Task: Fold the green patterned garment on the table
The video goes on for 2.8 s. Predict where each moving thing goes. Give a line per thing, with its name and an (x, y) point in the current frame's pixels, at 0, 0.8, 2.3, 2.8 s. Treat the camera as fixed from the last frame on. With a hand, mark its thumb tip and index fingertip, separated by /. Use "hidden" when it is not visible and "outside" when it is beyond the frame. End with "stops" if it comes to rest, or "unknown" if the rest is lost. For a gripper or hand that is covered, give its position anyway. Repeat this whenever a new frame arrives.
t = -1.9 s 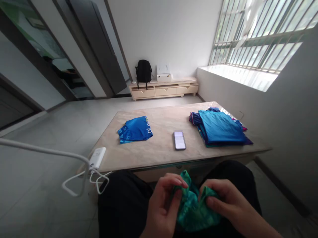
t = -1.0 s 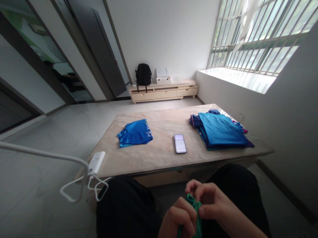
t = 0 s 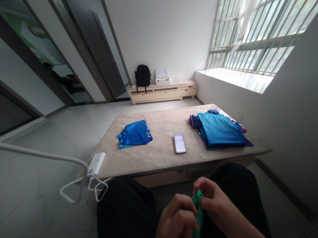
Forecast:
green patterned T-shirt: (198, 210) (187, 205) (183, 206) (186, 204)
left hand: (192, 218)/(196, 227) (173, 201)/(178, 205) (136, 216)/(145, 212) (139, 205)/(140, 203)
right hand: (200, 207)/(196, 190) (201, 199)/(205, 196) (232, 190)/(235, 187) (236, 195)/(239, 189)

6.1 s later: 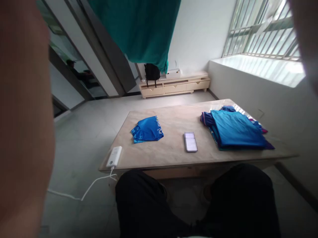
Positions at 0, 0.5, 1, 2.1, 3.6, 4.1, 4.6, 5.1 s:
green patterned T-shirt: (178, 158) (169, 144) (171, 163) (168, 135) (167, 151) (167, 160) (165, 150) (165, 151)

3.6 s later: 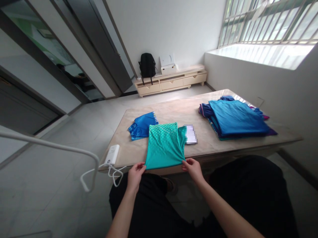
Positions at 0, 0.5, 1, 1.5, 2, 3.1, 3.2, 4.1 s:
green patterned T-shirt: (165, 145) (165, 154) (163, 144) (164, 145) (167, 150) (196, 218) (187, 236) (215, 187)
left hand: (147, 165)/(145, 163) (142, 172)/(141, 169) (150, 142)/(148, 135) (152, 166)/(157, 155) (151, 167)/(154, 164) (209, 208)/(220, 196) (210, 215)/(222, 202) (191, 180)/(198, 176)
right hand: (182, 159)/(183, 163) (187, 163)/(190, 162) (174, 136)/(174, 133) (168, 158)/(166, 147) (177, 161)/(171, 156) (209, 223)/(194, 198) (194, 230)/(191, 216) (224, 180)/(216, 178)

